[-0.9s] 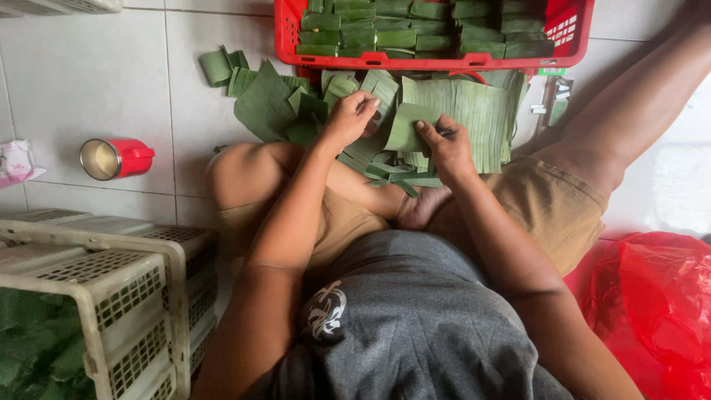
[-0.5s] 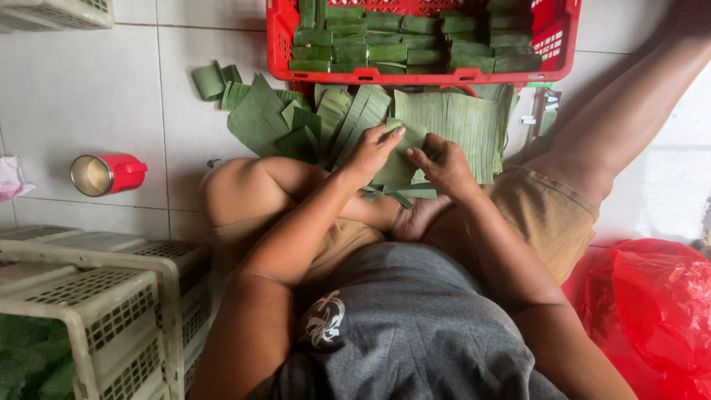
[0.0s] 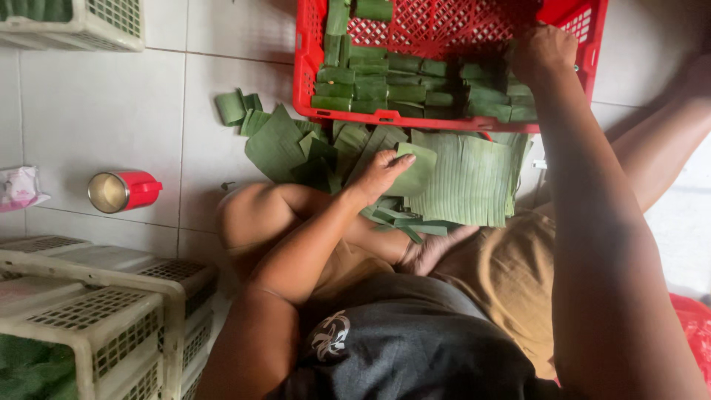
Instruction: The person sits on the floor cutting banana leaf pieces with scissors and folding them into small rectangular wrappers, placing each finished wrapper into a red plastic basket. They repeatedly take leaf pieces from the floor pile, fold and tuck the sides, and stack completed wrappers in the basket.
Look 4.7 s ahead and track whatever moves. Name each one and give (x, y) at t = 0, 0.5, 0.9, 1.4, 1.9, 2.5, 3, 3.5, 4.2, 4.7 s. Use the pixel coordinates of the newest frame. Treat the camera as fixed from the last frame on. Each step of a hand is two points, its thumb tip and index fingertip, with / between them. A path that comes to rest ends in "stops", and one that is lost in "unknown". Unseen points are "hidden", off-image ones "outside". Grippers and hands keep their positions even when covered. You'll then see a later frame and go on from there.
small square banana leaf piece: (413, 170) (417, 168) (420, 169) (424, 162) (431, 155) (423, 150) (428, 156) (427, 164) (454, 150) (429, 157)
small dark green leaf roll: hidden hidden (436, 160) (430, 142) (433, 141) (430, 138) hidden hidden hidden hidden
large ribbed banana leaf sheet: (462, 180) (462, 180) (462, 180) (462, 180) (462, 180) (462, 180) (462, 180) (462, 180) (452, 159) (444, 180)
left hand: (413, 158)/(410, 170) (410, 158)/(413, 153) (410, 144)/(422, 144) (421, 137)/(429, 132) (420, 139)/(434, 135) (413, 142)/(423, 137) (423, 156)/(431, 142) (429, 162)/(425, 156) (409, 142)/(403, 144) (398, 151)/(405, 149)
right hand: (521, 47)/(522, 39) (513, 57)/(531, 43) (444, 171)/(438, 144) (451, 149)/(455, 132) (449, 156)/(456, 153) (426, 174)/(428, 160) (440, 164)/(446, 152) (427, 180)/(437, 162) (456, 148)/(456, 158) (432, 158)/(436, 152)

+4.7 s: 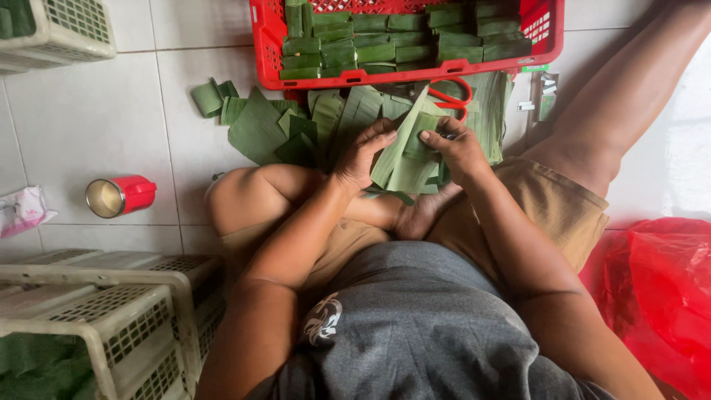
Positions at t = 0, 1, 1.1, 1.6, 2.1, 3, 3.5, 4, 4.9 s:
large ribbed banana leaf sheet: (409, 150) (398, 147) (395, 148) (403, 148) (393, 197) (376, 229) (391, 222) (383, 229) (373, 217)
left hand: (389, 132)/(396, 129) (404, 142)/(403, 129) (405, 143)/(404, 124) (403, 140)/(408, 122) (417, 170)/(408, 143) (407, 174)/(413, 170) (396, 169)/(403, 168) (413, 182)/(408, 177) (401, 169)/(409, 174)
right hand: (425, 134)/(429, 128) (430, 140)/(425, 130) (419, 149)/(417, 131) (406, 154)/(416, 131) (423, 155)/(425, 152) (424, 176)/(422, 171) (425, 182)/(424, 175) (426, 182)/(429, 175) (418, 205)/(424, 171)

